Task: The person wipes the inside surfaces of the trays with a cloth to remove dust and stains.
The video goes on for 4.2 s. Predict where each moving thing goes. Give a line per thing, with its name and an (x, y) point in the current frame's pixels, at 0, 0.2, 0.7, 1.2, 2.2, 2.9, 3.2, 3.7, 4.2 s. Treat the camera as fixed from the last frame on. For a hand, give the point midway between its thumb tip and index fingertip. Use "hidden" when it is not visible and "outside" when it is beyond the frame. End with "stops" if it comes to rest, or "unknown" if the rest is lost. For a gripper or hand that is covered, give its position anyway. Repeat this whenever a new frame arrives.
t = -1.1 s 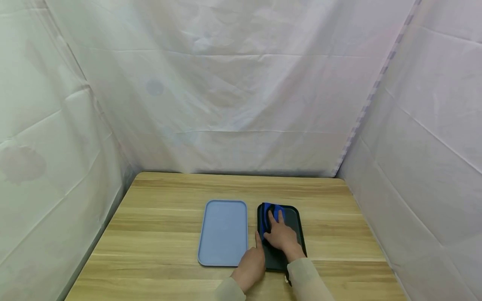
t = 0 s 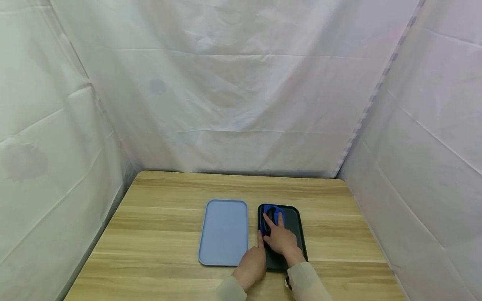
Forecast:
blue and black cleaning cloth: (274, 226) (274, 228) (275, 234) (275, 237) (275, 241) (277, 243) (279, 242) (283, 244) (287, 243)
right hand: (264, 227) (264, 230) (264, 236) (264, 239) (264, 243) (271, 247) (274, 247) (277, 247) (282, 248)

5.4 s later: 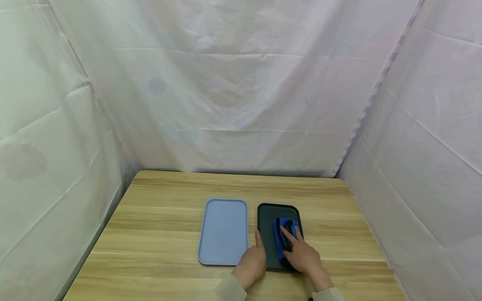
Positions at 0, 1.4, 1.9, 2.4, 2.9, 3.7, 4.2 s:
blue and black cleaning cloth: (288, 239) (287, 226) (286, 224) (283, 224) (279, 224) (274, 224) (274, 224)
right hand: (282, 242) (279, 226) (279, 223) (275, 224) (270, 223) (265, 224) (265, 226)

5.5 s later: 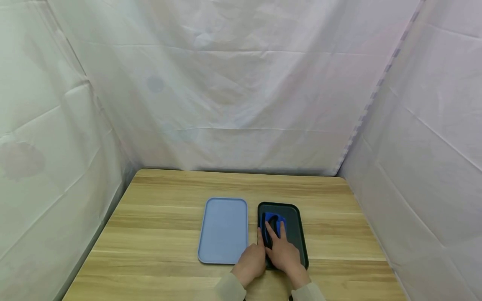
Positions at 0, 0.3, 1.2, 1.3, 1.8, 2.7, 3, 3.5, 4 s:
blue and black cleaning cloth: (274, 235) (274, 237) (275, 240) (275, 240) (276, 240) (284, 241) (286, 241) stops
right hand: (265, 237) (265, 241) (267, 243) (268, 244) (271, 244) (279, 246) (281, 246) stops

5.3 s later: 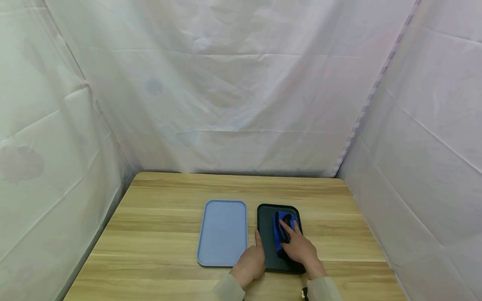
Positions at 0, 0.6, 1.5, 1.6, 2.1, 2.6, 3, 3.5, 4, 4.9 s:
blue and black cleaning cloth: (287, 233) (286, 229) (285, 225) (284, 224) (282, 224) (279, 225) (277, 224) stops
right hand: (280, 234) (280, 229) (278, 223) (277, 223) (273, 224) (270, 224) (268, 224) (266, 224) stops

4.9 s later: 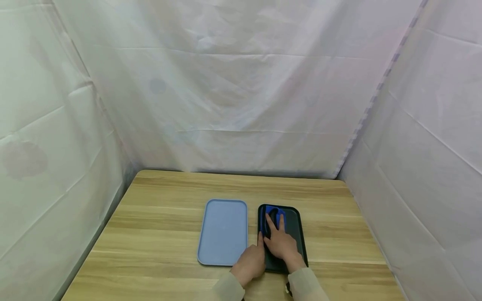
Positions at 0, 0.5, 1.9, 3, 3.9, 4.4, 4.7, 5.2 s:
blue and black cleaning cloth: (275, 227) (275, 230) (275, 239) (276, 240) (282, 243) (286, 243) stops
right hand: (265, 228) (265, 231) (265, 241) (266, 244) (276, 247) (280, 248) stops

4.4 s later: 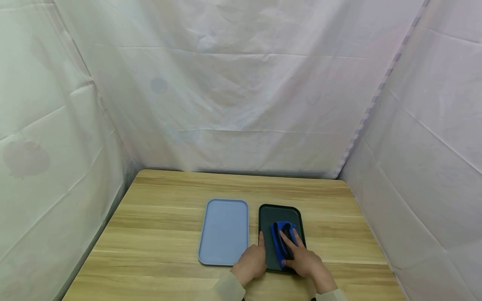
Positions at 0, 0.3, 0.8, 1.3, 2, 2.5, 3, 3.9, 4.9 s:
blue and black cleaning cloth: (287, 243) (288, 243) (288, 243) (288, 240) (288, 235) (287, 232) (287, 229) (287, 225) (283, 225)
right hand: (281, 248) (282, 248) (282, 247) (282, 243) (283, 238) (282, 234) (282, 231) (279, 226) (273, 226)

